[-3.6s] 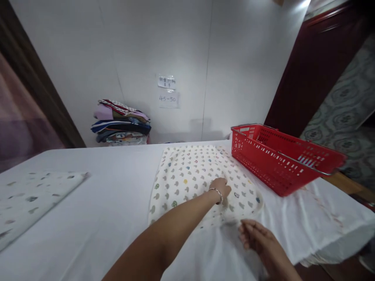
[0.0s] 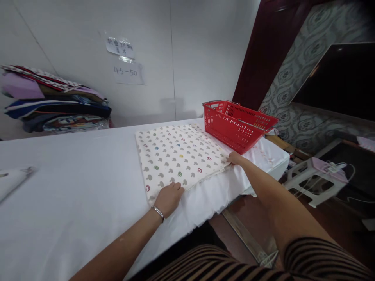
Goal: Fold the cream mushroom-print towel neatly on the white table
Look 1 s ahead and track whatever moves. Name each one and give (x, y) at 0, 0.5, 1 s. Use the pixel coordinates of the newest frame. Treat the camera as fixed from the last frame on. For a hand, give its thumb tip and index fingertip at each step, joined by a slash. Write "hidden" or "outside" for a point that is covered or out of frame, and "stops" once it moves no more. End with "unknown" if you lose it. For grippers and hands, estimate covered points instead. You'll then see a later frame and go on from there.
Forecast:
left hand: (178, 193)/(180, 195) (169, 194)/(177, 191) (148, 208)/(159, 200)

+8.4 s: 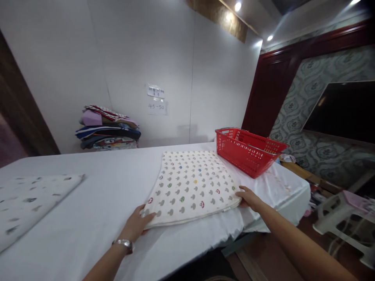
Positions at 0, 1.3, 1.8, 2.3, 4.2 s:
cream mushroom-print towel: (192, 182) (174, 115) (154, 175) (143, 188) (139, 198)
left hand: (155, 209)/(149, 206) (121, 96)/(120, 86) unknown
right hand: (236, 193)/(238, 186) (219, 116)/(221, 114) (185, 205)/(187, 201) (152, 242)/(153, 229) (203, 169)/(201, 169)

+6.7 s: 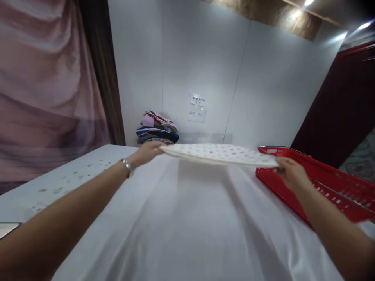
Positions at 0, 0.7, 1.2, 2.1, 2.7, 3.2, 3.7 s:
cream mushroom-print towel: (218, 154) (205, 194) stops
left hand: (168, 151)/(168, 151) (151, 225)/(155, 223) (173, 233)/(182, 227) (201, 228)/(202, 230) (195, 226)/(201, 229) (198, 232)/(201, 234) (201, 231)/(201, 232)
right hand: (278, 153)/(281, 154) (267, 235)/(268, 236) (265, 237)/(265, 231) (232, 232)/(227, 230) (234, 232)/(228, 235) (233, 238)/(226, 236) (230, 234)/(227, 234)

